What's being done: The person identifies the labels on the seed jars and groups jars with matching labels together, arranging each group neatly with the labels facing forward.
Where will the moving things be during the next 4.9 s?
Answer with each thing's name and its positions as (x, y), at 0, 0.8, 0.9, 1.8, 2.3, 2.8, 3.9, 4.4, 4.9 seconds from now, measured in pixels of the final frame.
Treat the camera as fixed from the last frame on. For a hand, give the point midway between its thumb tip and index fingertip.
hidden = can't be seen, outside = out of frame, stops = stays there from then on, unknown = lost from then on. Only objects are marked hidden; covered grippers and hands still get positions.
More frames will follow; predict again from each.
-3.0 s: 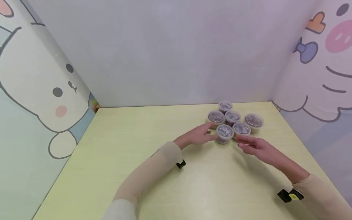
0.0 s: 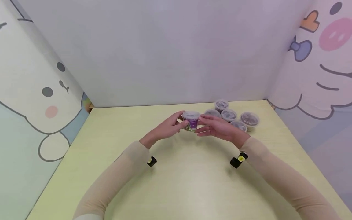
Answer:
seed jar with purple label: (191, 120) (187, 119) (187, 119) (185, 119) (185, 117) (184, 118) (183, 119) (180, 120) (165, 120)
left hand: (189, 118) (185, 115) (184, 115) (180, 112) (180, 114) (182, 116) (180, 116) (177, 117) (160, 116)
right hand: (199, 119) (195, 116) (195, 116) (190, 113) (192, 111) (190, 113) (191, 114) (187, 115) (171, 115)

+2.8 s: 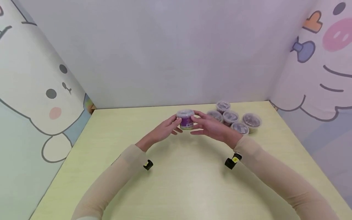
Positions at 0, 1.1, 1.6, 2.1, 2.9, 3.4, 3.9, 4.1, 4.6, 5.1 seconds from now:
seed jar with purple label: (185, 119) (185, 121) (182, 122) (167, 122) (144, 133) (142, 136) stops
left hand: (183, 118) (182, 118) (179, 119) (161, 117) (138, 130) stops
right hand: (191, 114) (192, 115) (189, 116) (173, 116) (148, 130) (144, 132) stops

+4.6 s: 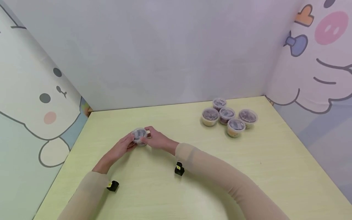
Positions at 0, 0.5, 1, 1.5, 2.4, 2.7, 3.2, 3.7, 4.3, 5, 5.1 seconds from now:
seed jar with yellow label: (210, 117) (210, 117) (210, 117) (210, 117) (210, 117) (210, 117) (209, 117) (209, 117) (207, 116) (197, 113) (195, 112)
left hand: (133, 134) (134, 132) (140, 129) (165, 123) (205, 116) (206, 115) (206, 115) (206, 115) (204, 114) (194, 111) (193, 110)
right hand: (141, 134) (141, 134) (150, 138) (187, 127) (216, 117) (216, 117) (216, 116) (216, 115) (214, 115) (204, 111) (203, 110)

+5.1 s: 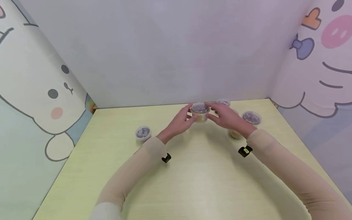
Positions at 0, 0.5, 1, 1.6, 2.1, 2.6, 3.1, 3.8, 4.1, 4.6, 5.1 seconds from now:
seed jar with yellow label: (200, 112) (193, 111) (188, 116) stops
left hand: (197, 110) (188, 107) (182, 110) (181, 111) stops
right hand: (207, 110) (202, 105) (197, 112) (196, 112) (195, 114) (193, 113) stops

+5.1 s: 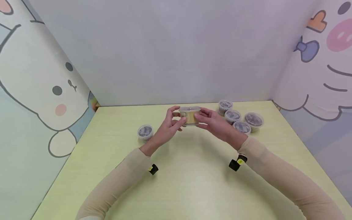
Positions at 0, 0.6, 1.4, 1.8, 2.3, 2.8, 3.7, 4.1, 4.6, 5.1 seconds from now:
seed jar with yellow label: (190, 116) (191, 114) (189, 115) (188, 116) (185, 117) (178, 116) (151, 113) (148, 113) (151, 110) (151, 110)
left hand: (182, 113) (183, 114) (183, 115) (183, 117) (180, 119) (173, 118) (145, 112) (142, 112) (143, 108) (145, 107)
right hand: (195, 112) (197, 112) (197, 113) (196, 114) (193, 116) (183, 116) (153, 110) (151, 110) (155, 106) (156, 107)

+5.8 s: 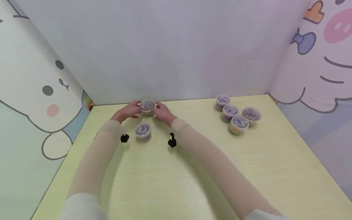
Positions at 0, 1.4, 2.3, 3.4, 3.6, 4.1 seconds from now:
left hand: (140, 105) (202, 113) (233, 125) (235, 127) (235, 127) (233, 124)
right hand: (153, 105) (216, 112) (258, 127) (248, 132) (247, 131) (245, 132)

